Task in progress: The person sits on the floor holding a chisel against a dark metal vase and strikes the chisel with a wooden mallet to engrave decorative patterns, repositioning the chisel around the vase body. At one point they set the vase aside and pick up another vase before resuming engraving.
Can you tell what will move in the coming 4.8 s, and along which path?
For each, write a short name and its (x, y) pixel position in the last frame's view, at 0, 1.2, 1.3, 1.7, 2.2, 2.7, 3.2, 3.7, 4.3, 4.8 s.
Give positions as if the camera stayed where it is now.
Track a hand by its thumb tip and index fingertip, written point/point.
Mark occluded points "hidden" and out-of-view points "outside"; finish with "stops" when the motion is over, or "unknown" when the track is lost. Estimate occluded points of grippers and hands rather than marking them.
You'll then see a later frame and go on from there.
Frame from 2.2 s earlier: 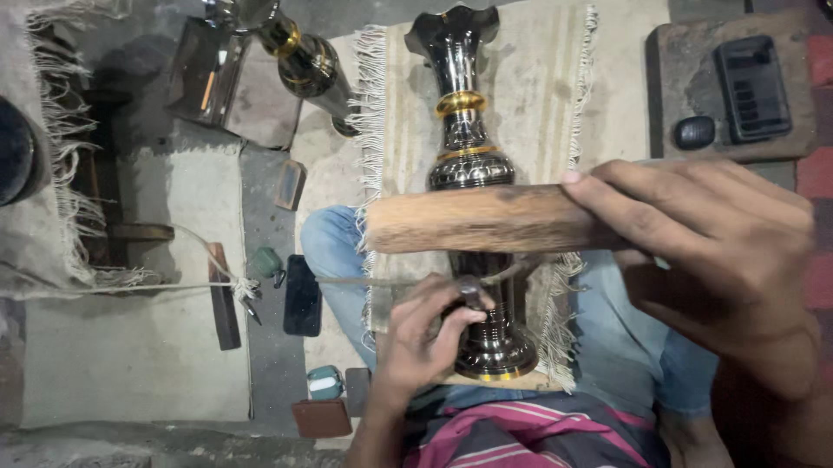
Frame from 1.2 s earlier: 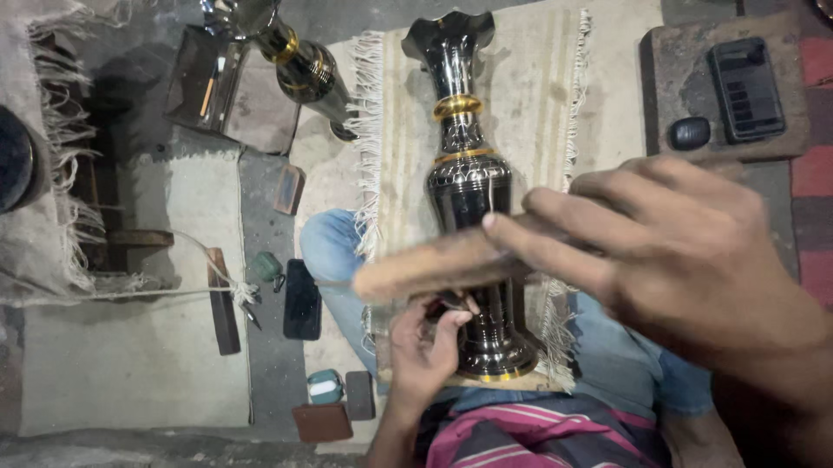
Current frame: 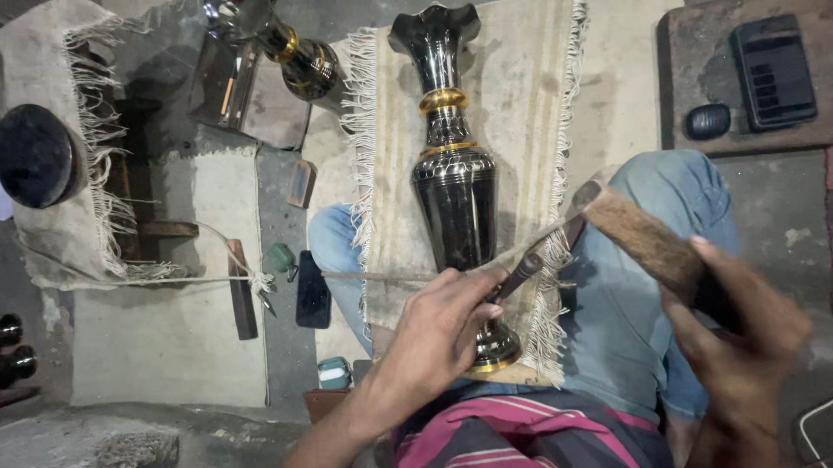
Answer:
wooden mallet stick: (670, 260) (700, 264) (678, 264) (628, 274) (712, 226) (596, 244) (640, 262) (756, 293) (707, 273) (554, 231)
small metal chisel: (513, 282) (530, 285) (531, 285) (524, 289) (504, 281) (469, 303) (495, 291) (521, 298) (533, 309) (475, 301)
left hand: (493, 311)/(500, 275) (501, 311)/(517, 275) (499, 311)/(519, 275) (488, 311)/(510, 280) (481, 306)/(488, 276) (477, 309)/(464, 284) (494, 314)/(502, 282) (497, 320)/(515, 285) (494, 324)/(523, 293) (481, 317)/(478, 303)
right hand: (658, 287)/(698, 243) (682, 302)/(728, 253) (676, 295)/(710, 248) (657, 312)/(644, 256) (656, 265)/(671, 198) (661, 257)/(620, 199) (675, 295)/(651, 239) (715, 301)/(753, 233) (709, 300)/(733, 246) (619, 247)/(549, 209)

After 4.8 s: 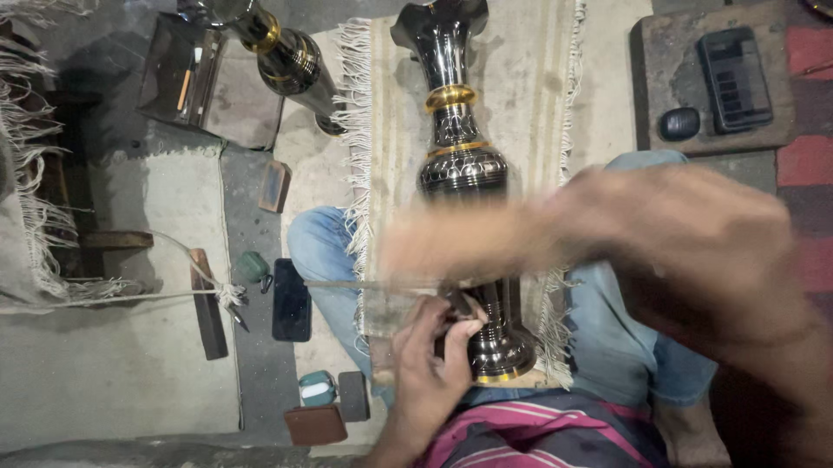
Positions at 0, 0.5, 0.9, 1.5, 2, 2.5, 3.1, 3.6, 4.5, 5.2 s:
wooden mallet stick: (547, 231) (568, 241) (677, 233) (659, 256) (654, 238) (638, 237) (659, 217) (645, 243) (568, 206) (651, 257)
small metal chisel: (459, 303) (479, 299) (509, 306) (462, 282) (504, 287) (495, 277) (512, 278) (514, 283) (469, 284) (413, 283)
left hand: (466, 319)/(463, 305) (477, 319)/(479, 307) (482, 326)/(489, 311) (471, 309)/(474, 281) (487, 308)/(495, 270) (484, 301)/(486, 275) (491, 300)/(505, 267) (487, 299)/(506, 271) (478, 305)/(479, 297) (445, 299)/(426, 276)
right hand: (607, 245)/(546, 210) (632, 271)/(563, 203) (668, 277)/(703, 187) (681, 290)/(685, 226) (670, 267)/(683, 201) (647, 265)/(655, 200) (681, 260)/(703, 193) (666, 260)/(659, 215) (630, 217)/(564, 171) (574, 280)/(635, 217)

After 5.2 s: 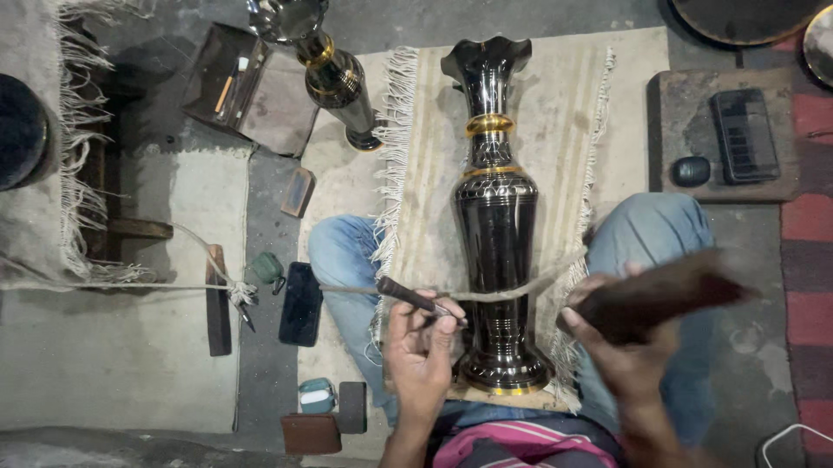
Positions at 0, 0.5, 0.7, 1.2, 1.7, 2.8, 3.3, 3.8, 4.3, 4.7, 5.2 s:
wooden mallet stick: (657, 296) (691, 293) (672, 291) (658, 243) (635, 277) (734, 280) (567, 263) (630, 253) (628, 306) (658, 288) (621, 264)
small metal chisel: (419, 300) (416, 285) (417, 284) (510, 302) (512, 303) (529, 325) (466, 323) (491, 314) (503, 333) (515, 332) (479, 323)
left hand: (449, 319)/(432, 295) (453, 313)/(439, 283) (440, 322)/(437, 283) (497, 334)/(502, 297) (493, 333)/(509, 294) (495, 344)/(522, 316) (469, 333)/(462, 318) (477, 338)/(486, 324) (477, 349)/(500, 328) (474, 344)/(507, 319) (475, 336)/(482, 330)
right hand: (580, 312)/(643, 256) (541, 310)/(567, 287) (533, 300)/(547, 295) (579, 301)/(604, 283) (659, 314)/(649, 262) (642, 284)/(673, 267) (628, 283)/(616, 246) (642, 274)/(628, 216) (679, 325)/(660, 268) (692, 325)/(670, 245) (614, 290)/(605, 238)

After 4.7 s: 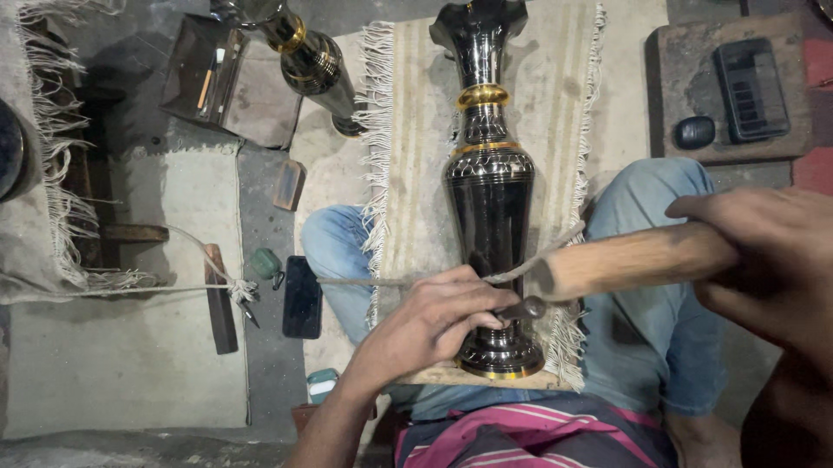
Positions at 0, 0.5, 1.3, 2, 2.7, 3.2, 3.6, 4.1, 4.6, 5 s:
wooden mallet stick: (664, 256) (623, 236) (567, 214) (678, 266) (635, 245) (546, 252) (534, 212) (604, 227) (603, 238) (549, 235)
small metal chisel: (519, 311) (482, 304) (479, 295) (509, 325) (495, 317) (475, 304) (461, 294) (462, 293) (464, 290) (472, 291)
left hand: (479, 325)/(510, 298) (479, 317)/(486, 311) (486, 316)/(488, 310) (484, 328)/(500, 310) (482, 318)/(496, 308) (467, 312)/(481, 297) (477, 313)/(474, 301) (487, 316)/(473, 289) (478, 308)/(463, 285) (480, 305)/(466, 283)
right hand: (701, 291)/(675, 211) (617, 263)/(605, 209) (610, 230)/(545, 160) (687, 295)/(658, 190) (671, 266)/(622, 178) (597, 269)/(534, 213) (584, 244)/(528, 194) (548, 277)/(555, 218) (614, 291)/(631, 201) (638, 283)/(588, 205)

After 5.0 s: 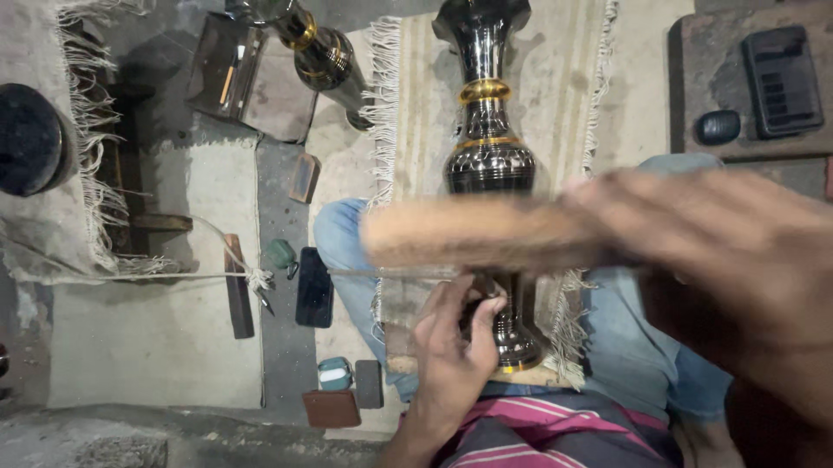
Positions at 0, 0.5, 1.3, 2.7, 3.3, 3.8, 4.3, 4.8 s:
wooden mallet stick: (560, 231) (646, 204) (638, 252) (571, 237) (617, 231) (603, 260) (510, 225) (516, 219)
small metal chisel: (482, 286) (511, 274) (515, 291) (495, 292) (522, 294) (494, 291) (471, 289) (472, 289)
left hand: (490, 301)/(476, 278) (499, 297)/(497, 266) (491, 313)/(514, 296) (503, 300)/(491, 285) (509, 306)/(514, 285) (495, 308)/(516, 293) (492, 307)/(484, 296) (498, 302)/(480, 287)
right hand: (652, 283)/(600, 202) (689, 263)/(695, 170) (725, 276)/(706, 191) (662, 278)/(571, 202) (697, 241)/(645, 189) (678, 288)/(630, 184) (573, 212)/(504, 186) (576, 219)/(488, 186)

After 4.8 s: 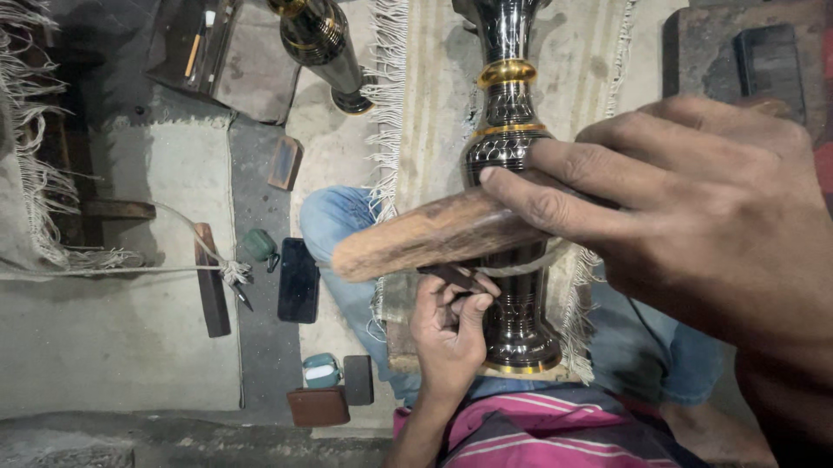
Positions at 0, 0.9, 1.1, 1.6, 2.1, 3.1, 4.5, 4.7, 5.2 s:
wooden mallet stick: (521, 211) (620, 199) (635, 216) (590, 234) (503, 189) (693, 262) (565, 228) (565, 232) (642, 211)
small metal chisel: (459, 279) (497, 280) (506, 283) (478, 276) (452, 270) (407, 258) (467, 282) (483, 282) (522, 271)
black vase with gold bands: (508, 159) (508, 159) (508, 159) (508, 159) (508, 159) (497, 172) (484, 174) stops
left hand: (486, 292)/(468, 278) (500, 300)/(504, 284) (493, 298)/(498, 279) (483, 295)/(494, 281) (482, 292)/(470, 280) (431, 279)/(420, 248) (475, 292)/(467, 279) (485, 292)/(481, 274) (496, 297)/(510, 262)
right hand: (580, 211)/(494, 176) (693, 211)/(666, 155) (720, 195)/(705, 161) (664, 234)/(606, 181) (573, 208)/(510, 171) (559, 269)/(595, 241) (641, 284)/(572, 188) (649, 278)/(591, 192) (697, 268)/(726, 171)

